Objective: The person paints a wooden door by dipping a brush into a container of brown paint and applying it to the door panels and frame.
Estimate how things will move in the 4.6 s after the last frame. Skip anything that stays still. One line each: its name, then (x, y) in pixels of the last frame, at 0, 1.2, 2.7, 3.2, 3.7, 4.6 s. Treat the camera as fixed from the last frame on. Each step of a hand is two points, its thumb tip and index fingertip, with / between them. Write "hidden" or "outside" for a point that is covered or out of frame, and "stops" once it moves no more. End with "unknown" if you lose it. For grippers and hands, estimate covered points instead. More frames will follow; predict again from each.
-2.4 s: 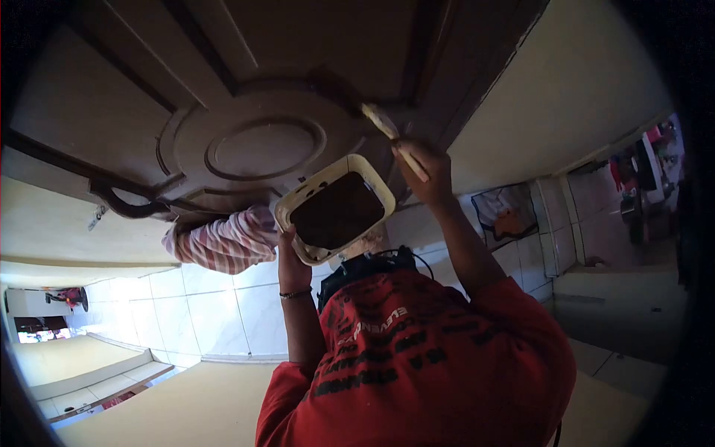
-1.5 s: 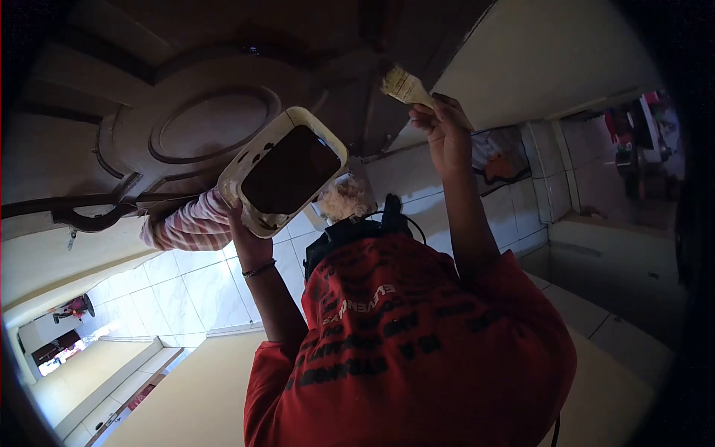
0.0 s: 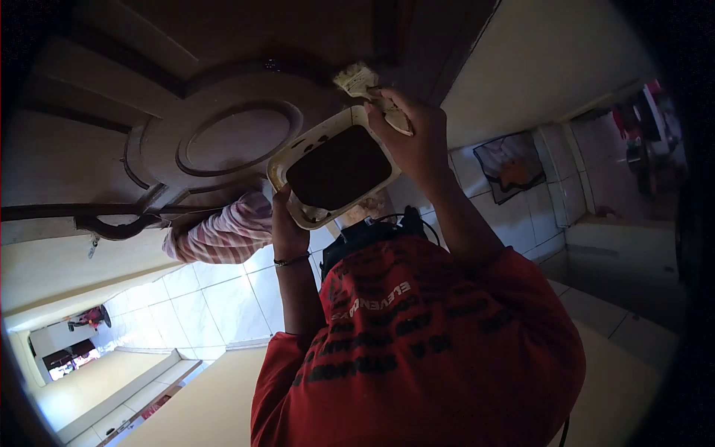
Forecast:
paintbrush with pale handle: (372, 94) hidden hidden (379, 143) (383, 102) (378, 83)
cream plastic paint container: (335, 168) (376, 142) (356, 151) (357, 157) (354, 155) (352, 156)
left hand: (282, 188)/(294, 170) (333, 161)/(339, 142) (306, 168)/(307, 150) (317, 172)/(309, 150) (302, 175)/(312, 155) (306, 180)/(311, 162)
right hand: (365, 111)/(371, 93) (357, 161)/(346, 156) (411, 117)/(401, 106) (386, 149)/(382, 136) (397, 114)/(394, 101) (392, 100)/(391, 83)

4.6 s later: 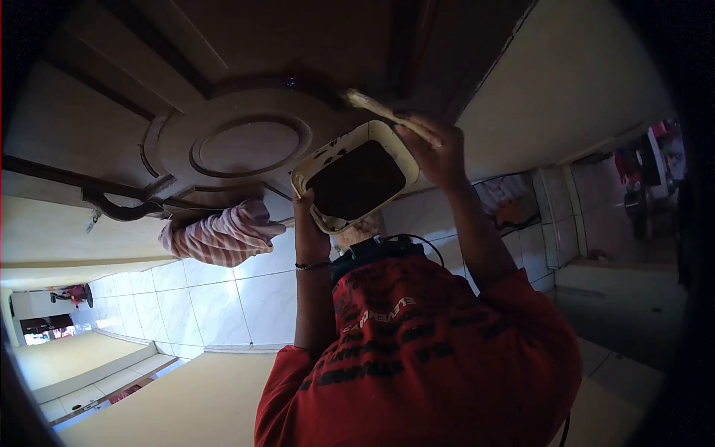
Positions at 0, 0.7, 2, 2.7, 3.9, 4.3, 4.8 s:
paintbrush with pale handle: (388, 113) (382, 119) (369, 117) (412, 124) (363, 132) (416, 105) (398, 121)
cream plastic paint container: (354, 178) (350, 177) (345, 179) (347, 192) (345, 199) (344, 196) (344, 193)
left hand: (308, 194)/(316, 178) (300, 194)/(315, 179) (295, 194)/(306, 179) (294, 200)/(313, 187) (303, 200)/(316, 189) (294, 205)/(310, 192) (294, 202)/(311, 189)
right hand: (398, 130)/(399, 115) (390, 134)/(391, 121) (372, 132)/(379, 121) (406, 135)/(415, 129) (352, 148)/(365, 144) (408, 114)/(419, 116) (389, 130)/(398, 131)

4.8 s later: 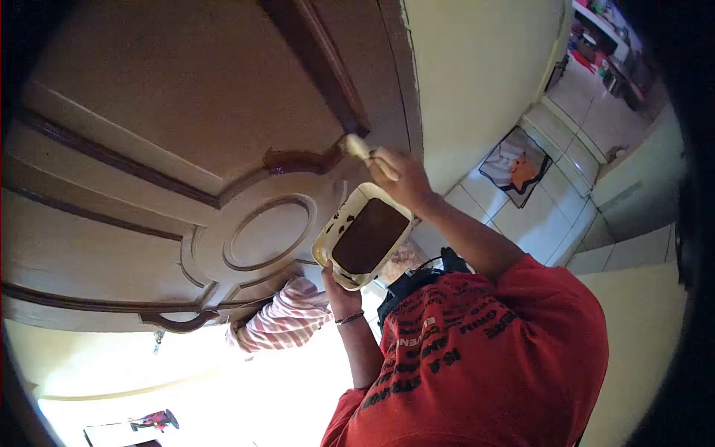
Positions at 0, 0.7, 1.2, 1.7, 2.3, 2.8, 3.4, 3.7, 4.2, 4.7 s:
paintbrush with pale handle: (370, 155) (353, 172) (350, 165) (356, 160) (347, 170) (283, 183) (239, 208) (236, 200) (232, 215) (216, 203)
cream plastic paint container: (364, 236) (361, 238) (361, 242) (360, 237) (360, 232) (348, 252) (336, 267) (335, 264) stops
left hand: (326, 262)/(336, 245) (328, 264)/(333, 249) (324, 270)/(336, 254) (325, 265)/(336, 247) (327, 261)/(332, 246) (320, 278)/(321, 262) (312, 296)/(309, 279) (310, 292)/(307, 274) stops
right hand: (367, 167)/(374, 163) (362, 187)/(355, 170) (353, 187)/(339, 172) (357, 174)/(354, 161) (348, 173)/(347, 165) (286, 193)/(285, 182) (247, 217)/(244, 209) (243, 214)/(238, 203) (239, 219)/(226, 206) (214, 207)/(205, 196)

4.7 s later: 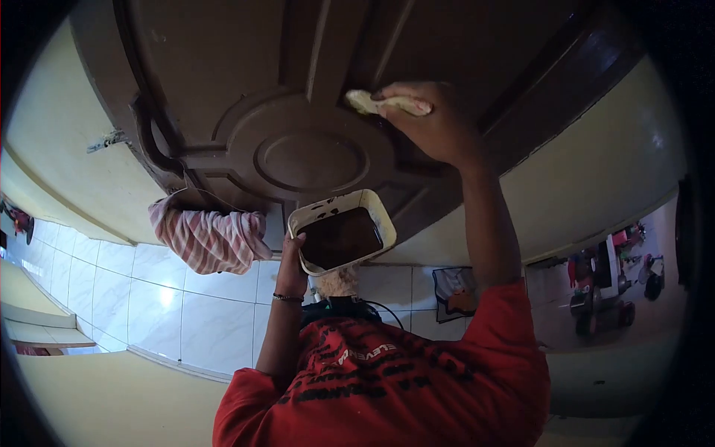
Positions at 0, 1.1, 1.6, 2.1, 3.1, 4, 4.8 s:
paintbrush with pale handle: (381, 105) (388, 129) (384, 135) (417, 186) (411, 181) (421, 190) (405, 113)
left hand: (300, 235)/(307, 222) (286, 235)/(297, 225) (294, 233)/(305, 223) (287, 232)/(301, 224) (287, 236)/(304, 229) stops
right hand: (380, 106)/(378, 91) (390, 144)/(392, 133) (386, 152)/(388, 146) (410, 192)/(416, 189) (408, 185)/(410, 182) (423, 191)/(421, 187) (399, 118)/(414, 98)

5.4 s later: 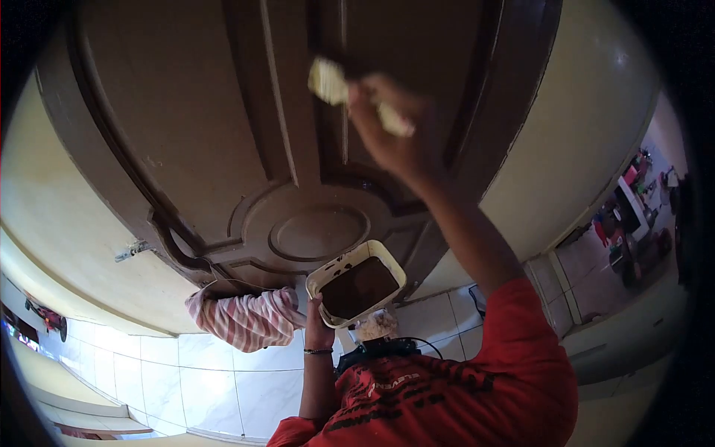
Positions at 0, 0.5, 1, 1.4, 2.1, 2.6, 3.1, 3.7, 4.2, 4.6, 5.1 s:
paintbrush with pale handle: (354, 95) (360, 83) (360, 97) (347, 197) (337, 44) (346, 82) (333, 157) (339, 170) (344, 181) (351, 59) (347, 112)
right hand: (350, 95)/(353, 92) (351, 83)/(355, 74) (352, 104)/(360, 102) (342, 203)/(348, 195) (326, 36)/(342, 40) (323, 95)/(334, 87) (325, 170)/(331, 167) outside (353, 205)/(349, 189) (365, 75)/(347, 63) (342, 126)/(342, 110)

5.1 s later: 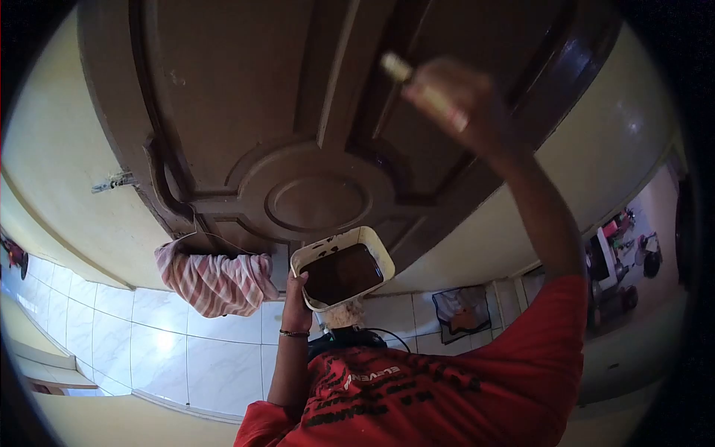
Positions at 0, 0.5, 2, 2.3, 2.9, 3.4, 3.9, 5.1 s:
paintbrush with pale handle: (418, 86) (477, 191) (437, 257) (422, 258) (411, 250) (428, 251) (427, 241) outside
cream plastic paint container: (342, 269) (341, 270) (410, 269) (404, 262) (388, 256) (398, 254) (394, 250) (392, 228)
left hand: (300, 274)/(309, 261) (298, 278)/(309, 267) (391, 268)/(380, 251) (380, 261)/(372, 244) (360, 257)/(357, 239) (369, 254)/(367, 239) (361, 251)/(363, 238) (352, 235)/(350, 209)
right hand: (408, 97)/(414, 82) (482, 192)/(482, 184) (435, 263)/(437, 253) (422, 265)/(424, 252) (413, 262)/(415, 244) (428, 261)/(430, 247) (428, 251)/(430, 237) outside

